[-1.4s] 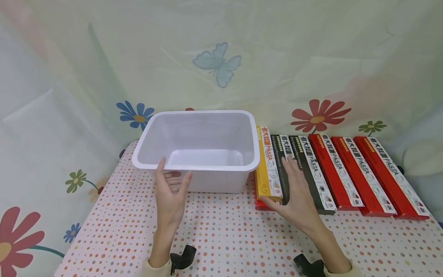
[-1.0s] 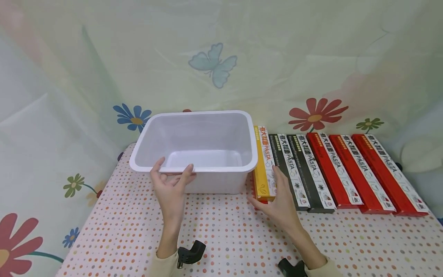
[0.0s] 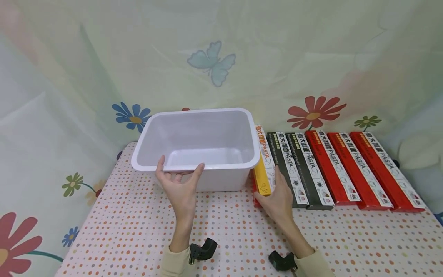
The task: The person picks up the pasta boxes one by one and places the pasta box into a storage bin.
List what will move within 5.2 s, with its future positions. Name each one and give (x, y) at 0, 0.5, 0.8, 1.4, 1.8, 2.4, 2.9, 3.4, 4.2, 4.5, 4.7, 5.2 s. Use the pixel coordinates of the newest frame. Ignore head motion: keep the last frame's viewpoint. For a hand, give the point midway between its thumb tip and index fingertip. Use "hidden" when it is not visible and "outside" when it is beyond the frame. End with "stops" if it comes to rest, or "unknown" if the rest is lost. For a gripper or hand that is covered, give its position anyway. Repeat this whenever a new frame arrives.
yellow pasta box: (264, 161) (279, 169) (299, 166) (269, 135) (224, 146) (204, 156) (202, 157) (200, 157) (200, 158) (198, 164) stops
right hand: (277, 179) (302, 190) (324, 192) (308, 156) (258, 150) (230, 152) (225, 155) (226, 156) (232, 156) (230, 156) (225, 149) (257, 135)

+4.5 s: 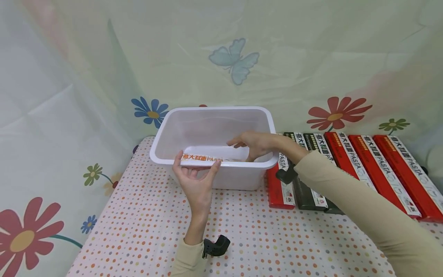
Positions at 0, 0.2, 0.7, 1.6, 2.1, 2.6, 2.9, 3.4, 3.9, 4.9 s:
red pasta box: (279, 173) (279, 173) (279, 173) (279, 173) (279, 173) (279, 171) (279, 170) (279, 170) (278, 175) (330, 162)
right hand: (246, 154) (242, 147) (278, 132) (292, 184) (287, 187) (291, 189) (289, 188) (285, 187) (293, 190) (359, 189)

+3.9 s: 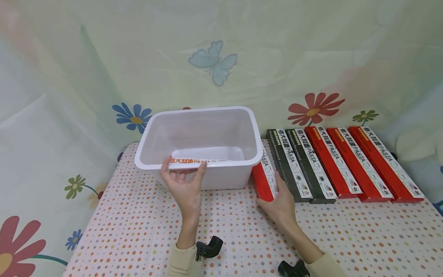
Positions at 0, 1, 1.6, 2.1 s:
red pasta box: (264, 171) (308, 155) (244, 135) (215, 140)
right hand: (279, 185) (337, 178) (280, 143) (242, 137)

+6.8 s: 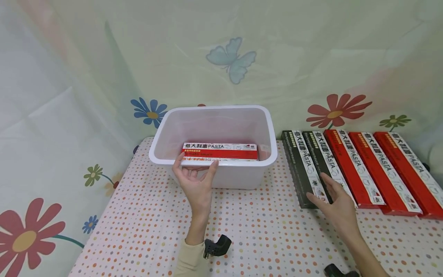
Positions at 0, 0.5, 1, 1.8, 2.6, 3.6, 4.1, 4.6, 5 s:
black pasta box: (303, 168) (303, 167) (302, 167) (302, 167) (296, 166) (297, 165) (299, 169) (316, 171) (318, 132)
right hand: (325, 182) (321, 184) (318, 186) (320, 189) (316, 188) (316, 190) (321, 193) (345, 197) (358, 158)

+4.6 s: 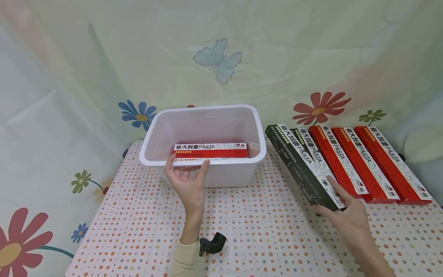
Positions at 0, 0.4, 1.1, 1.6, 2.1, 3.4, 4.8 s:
black pasta box: (303, 166) (303, 129) (222, 142) (213, 149) (207, 152) (208, 157) (208, 157)
right hand: (331, 189) (341, 152) (258, 141) (242, 145) (238, 148) (233, 143) (334, 169)

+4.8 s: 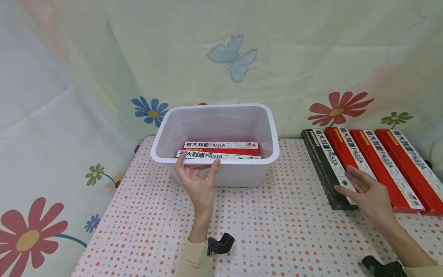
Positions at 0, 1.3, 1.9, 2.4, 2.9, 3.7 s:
black pasta box: (328, 167) (326, 165) (324, 166) (332, 169) (310, 127) (230, 129)
right hand: (351, 174) (343, 185) (349, 187) (359, 190) (346, 151) (262, 128)

